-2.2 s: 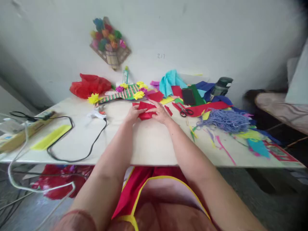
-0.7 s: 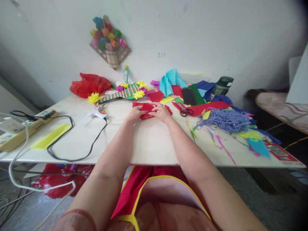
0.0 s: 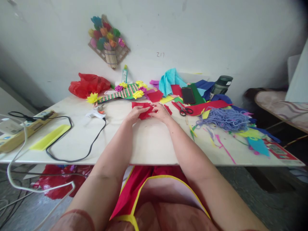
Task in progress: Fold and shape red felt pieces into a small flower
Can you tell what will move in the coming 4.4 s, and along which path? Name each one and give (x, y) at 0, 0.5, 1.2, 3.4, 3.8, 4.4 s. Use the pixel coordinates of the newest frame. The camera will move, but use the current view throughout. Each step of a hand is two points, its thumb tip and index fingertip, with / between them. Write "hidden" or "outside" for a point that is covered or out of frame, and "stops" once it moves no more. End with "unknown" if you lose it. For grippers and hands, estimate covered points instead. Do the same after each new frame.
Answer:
red felt piece: (145, 114) (146, 114) (147, 114) (151, 110) stops

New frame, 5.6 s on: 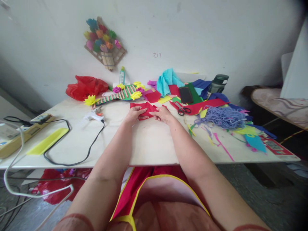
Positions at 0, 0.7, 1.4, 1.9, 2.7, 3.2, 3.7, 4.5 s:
right hand: (148, 113)/(153, 114) (149, 109)/(151, 113) (149, 111)/(152, 113) (150, 111)/(152, 112) (150, 111)/(151, 110) stops

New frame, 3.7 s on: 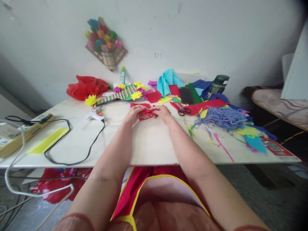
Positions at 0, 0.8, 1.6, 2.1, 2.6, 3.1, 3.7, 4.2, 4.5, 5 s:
left hand: (144, 108)/(146, 109) (143, 110)/(146, 109) (146, 108)/(148, 111) (148, 111)/(147, 113) (149, 110)/(147, 113) (149, 111)/(147, 113) (149, 110)/(146, 112) (149, 111)/(148, 112) (150, 111)/(148, 112) (151, 112)/(150, 113)
right hand: (151, 111)/(148, 110) (152, 110)/(149, 109) (153, 111)/(148, 110) (155, 107)/(150, 107) (152, 107)/(153, 110) (153, 107)/(154, 110) (155, 110)/(153, 109) (155, 110)/(154, 110) (156, 107)/(153, 110) (152, 110)/(155, 114)

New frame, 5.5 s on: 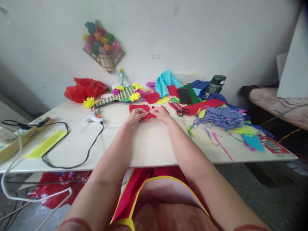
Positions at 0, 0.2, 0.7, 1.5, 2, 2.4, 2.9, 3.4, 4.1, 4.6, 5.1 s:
right hand: (149, 111)/(153, 115) (149, 111)/(154, 115) (150, 112)/(153, 116) (148, 113)/(150, 114) (148, 114)/(150, 115) (149, 114)/(152, 115) (148, 115)/(150, 114) (148, 117)/(150, 117) (147, 117)/(150, 118) (150, 112)/(153, 114) (149, 114)/(151, 114)

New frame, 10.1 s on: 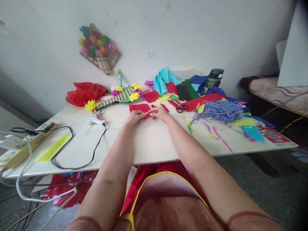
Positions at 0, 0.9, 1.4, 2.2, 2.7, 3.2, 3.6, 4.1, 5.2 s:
right hand: (149, 115)/(148, 113) (148, 112)/(152, 116) (150, 108)/(152, 112) (147, 110)/(150, 114) (147, 111)/(152, 114) (147, 110)/(150, 112) (147, 110)/(150, 113) (148, 111)/(150, 114) (152, 106)/(151, 105)

